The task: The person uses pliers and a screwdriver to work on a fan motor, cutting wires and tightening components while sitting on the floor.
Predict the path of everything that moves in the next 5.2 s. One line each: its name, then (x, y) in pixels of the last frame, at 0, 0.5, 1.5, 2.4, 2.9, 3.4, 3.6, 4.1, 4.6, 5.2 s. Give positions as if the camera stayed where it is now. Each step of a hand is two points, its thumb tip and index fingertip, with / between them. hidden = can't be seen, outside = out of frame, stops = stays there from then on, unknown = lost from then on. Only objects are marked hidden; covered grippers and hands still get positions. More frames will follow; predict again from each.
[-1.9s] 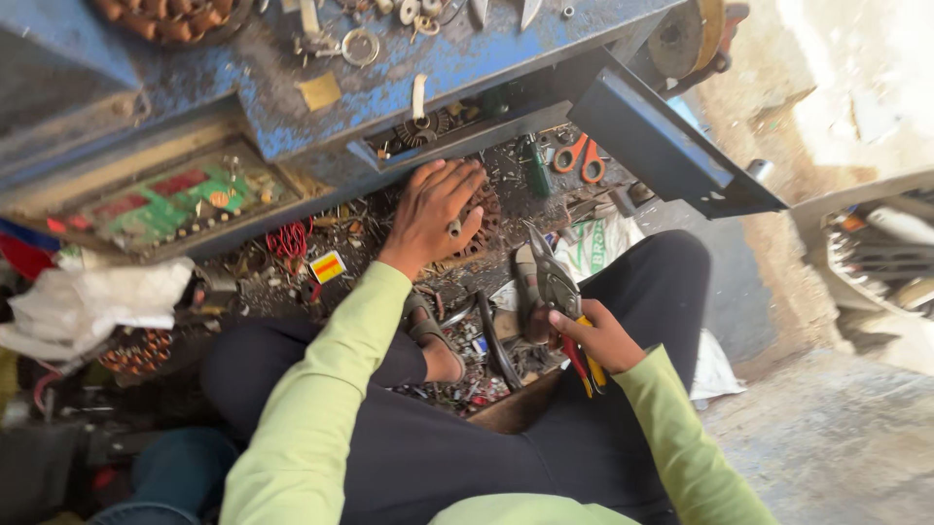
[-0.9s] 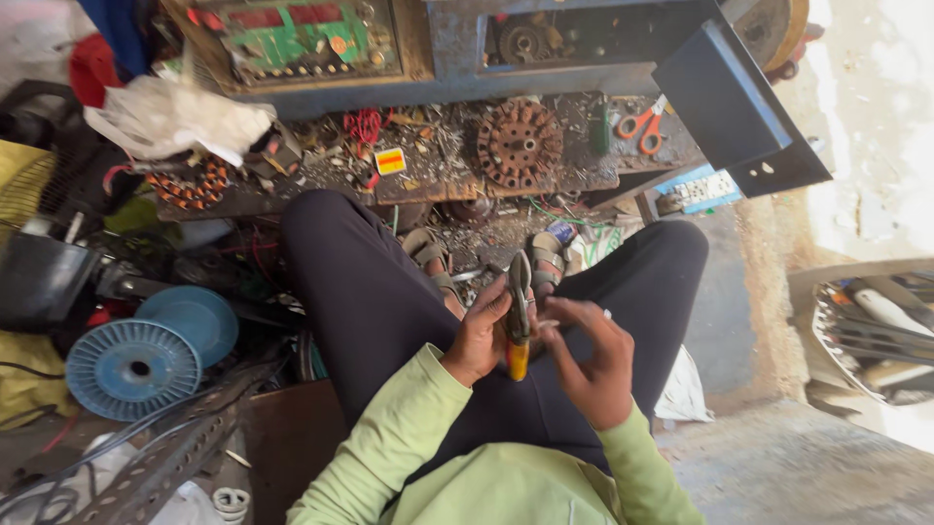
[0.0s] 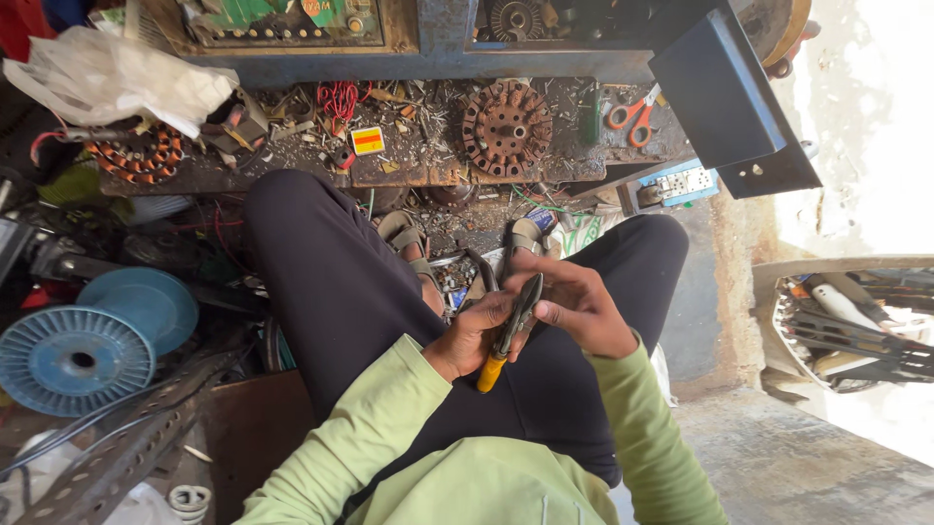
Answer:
tin snips with red and yellow handles: (509, 332) (505, 336) (464, 323) (469, 333) (451, 348) (450, 346) (450, 348) stops
screwdriver with green handle and yellow shaft: hidden hidden hidden (614, 227) (571, 360) (562, 358) (567, 361) (570, 359) (577, 356) (574, 337)
left hand: (509, 298)/(532, 315) (513, 299)/(526, 324) (429, 275)/(461, 274) (465, 279)/(476, 278) (448, 289)/(455, 290) (448, 291)/(457, 292) (448, 291)/(457, 292) (449, 291)/(460, 292) (453, 298)/(467, 299) (450, 300)/(466, 306)
right hand: (540, 310)/(522, 267) (536, 305)/(526, 292) (499, 338)/(499, 337) (627, 285)/(627, 251) (603, 391)/(598, 359) (593, 389)/(587, 352) (597, 388)/(590, 353) (598, 388)/(593, 352) (608, 389)/(588, 340) (614, 358)/(593, 327)

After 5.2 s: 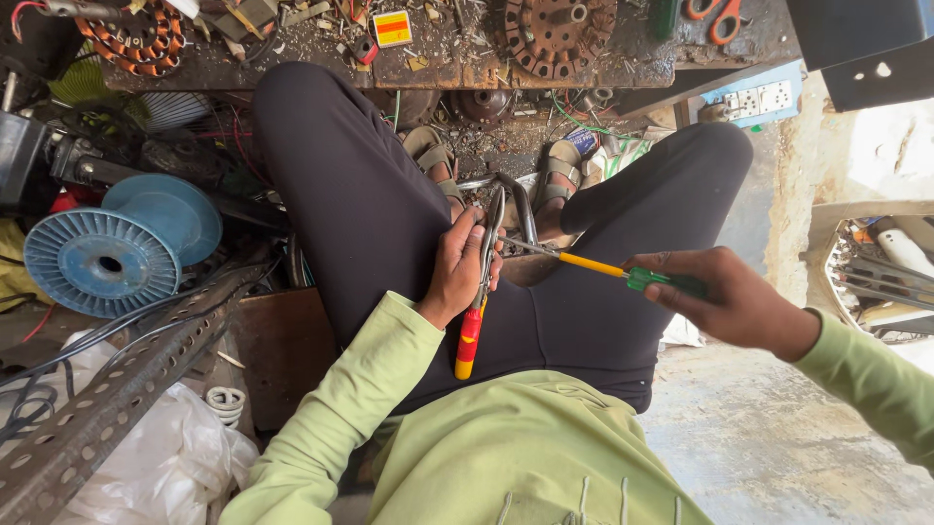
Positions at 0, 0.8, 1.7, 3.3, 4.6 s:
tin snips with red and yellow handles: (482, 281) (473, 283) (475, 281) (471, 270) (551, 195)
screwdriver with green handle and yellow shaft: (613, 271) (592, 273) (588, 257) hidden hidden
left hand: (482, 225)/(498, 233) (464, 232)/(483, 234) (464, 232)/(479, 241) (452, 217)/(473, 224) (518, 142)/(527, 138)
right hand: (655, 295)/(635, 262) (637, 314)/(594, 256) (636, 287)/(592, 243) outside (564, 249)/(568, 240)

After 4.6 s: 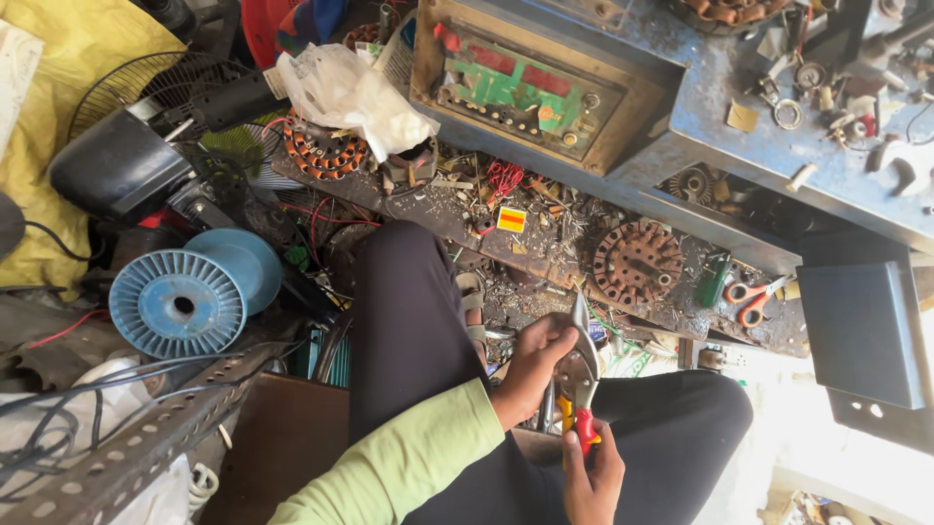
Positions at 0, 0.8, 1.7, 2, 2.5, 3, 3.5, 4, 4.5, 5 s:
tin snips with red and yellow handles: (578, 382) (593, 406) (594, 414) (623, 422) hidden hidden hidden (645, 368) (647, 375) (658, 367)
white plastic bag: (350, 96) (350, 96) (350, 96) (350, 96) (350, 96) (404, 102) (518, 151) (532, 133) (508, 141) (405, 133)
grey metal motor housing: (410, 163) (410, 163) (410, 163) (420, 167) (435, 171) (448, 175) (520, 219) (517, 204) (489, 186) (485, 184)
left hand: (572, 332)/(579, 331) (581, 349)/(595, 351) (570, 345)/(597, 346) (628, 350)/(646, 372) (527, 341)/(533, 362) (532, 348)/(538, 369) (612, 324)/(616, 344) (645, 358)/(647, 375) (656, 360)/(658, 381) (664, 352)/(668, 367)
right hand: (570, 433)/(574, 423) (582, 459)/(582, 442) (600, 482)/(595, 471) (654, 400)/(687, 389) (407, 196)/(419, 130) (445, 204)/(473, 161) (526, 237)/(593, 211) (517, 223)/(597, 203) (492, 202)/(566, 186) (483, 206)/(496, 161)

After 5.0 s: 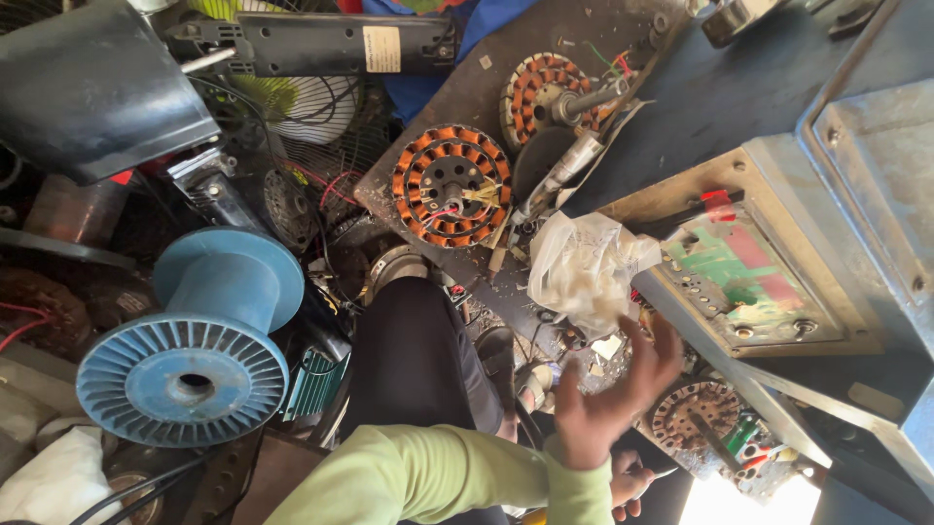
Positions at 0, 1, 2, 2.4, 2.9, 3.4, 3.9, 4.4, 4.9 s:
tin snips with red and yellow handles: (630, 483) (635, 488) (570, 506) (560, 478) (548, 444) (559, 486) (538, 522) outside outside
bunch of flat printed packets: (579, 157) (651, 176) (568, 123) (531, 129) (478, 65) hidden hidden hidden hidden
left hand: (645, 481)/(636, 480) (651, 486)/(636, 475) (636, 477)/(634, 478) (648, 466)/(642, 474) (600, 424)/(600, 426) (574, 430)/(576, 441) (552, 489)/(566, 485) (587, 500)/(589, 505) (604, 511)/(611, 511)
right hand: (576, 359)/(619, 323) (640, 284)/(651, 260) (548, 189)/(551, 166) (477, 263)/(501, 190) (605, 519)/(635, 499) outside/(566, 514) outside outside outside

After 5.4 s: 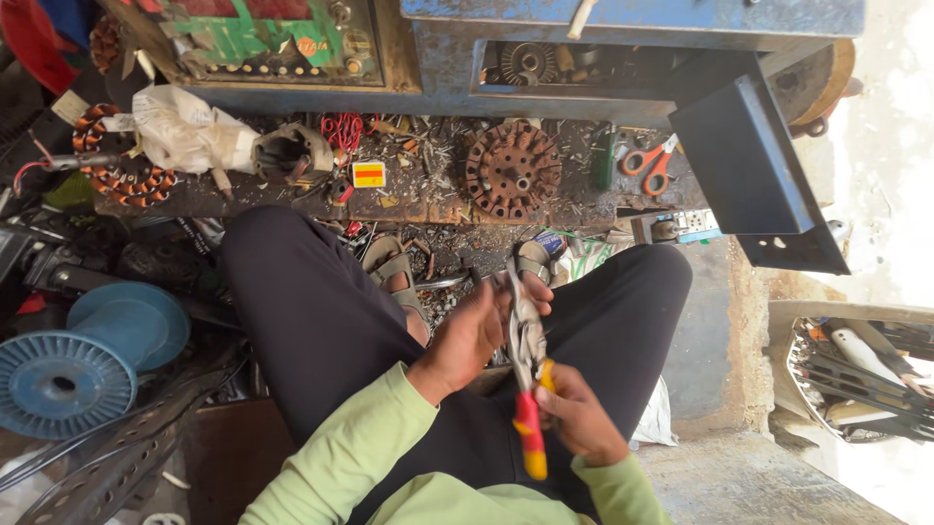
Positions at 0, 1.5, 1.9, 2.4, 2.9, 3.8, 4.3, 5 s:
tin snips with red and yellow handles: (525, 365) (541, 270) (544, 271) (550, 257) (544, 266) (550, 254) (542, 254) (542, 257)
left hand: (488, 289)/(526, 304) (542, 163)/(552, 147) (540, 167)/(548, 150) (547, 167)/(552, 145) (549, 166)/(558, 147) (541, 160)/(548, 142) (539, 157)/(544, 138) (529, 160)/(542, 145)
right hand: (542, 388)/(525, 385) (544, 311)/(561, 305) (545, 295)/(559, 297) (547, 291)/(548, 284) (526, 286)/(553, 285) (550, 274)/(560, 263) (528, 275)/(555, 281) (546, 278)/(555, 274)

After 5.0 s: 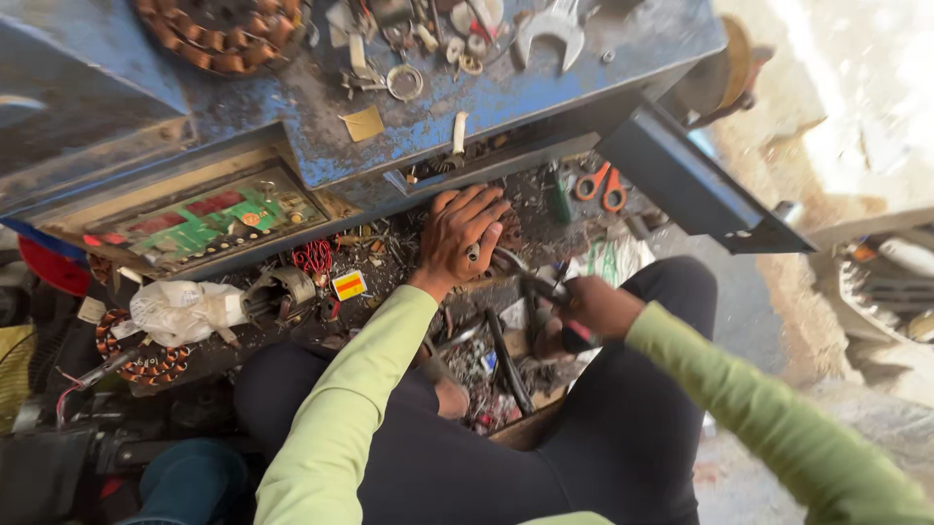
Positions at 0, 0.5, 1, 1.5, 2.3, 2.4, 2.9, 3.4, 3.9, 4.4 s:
tin snips with red and yellow handles: (549, 292) (545, 285) (534, 292) (528, 283) (543, 320) (547, 313) (537, 298) stops
left hand: (495, 225)/(502, 204) (501, 221)/(505, 198) (494, 222)/(502, 200) (492, 219)/(501, 199) (513, 237)/(504, 198) (509, 237)/(503, 200) (498, 237)/(508, 208) (492, 243)/(507, 209) (484, 243)/(501, 209) (481, 247)/(501, 216)
right hand: (559, 312)/(567, 302) (550, 322)/(551, 308) (539, 318)/(555, 301) (516, 303)/(524, 300) (542, 347)/(556, 351) (547, 342)/(563, 345) (534, 318)/(553, 315) (541, 310)/(566, 311) (565, 344)/(560, 330) (539, 329)/(554, 314)

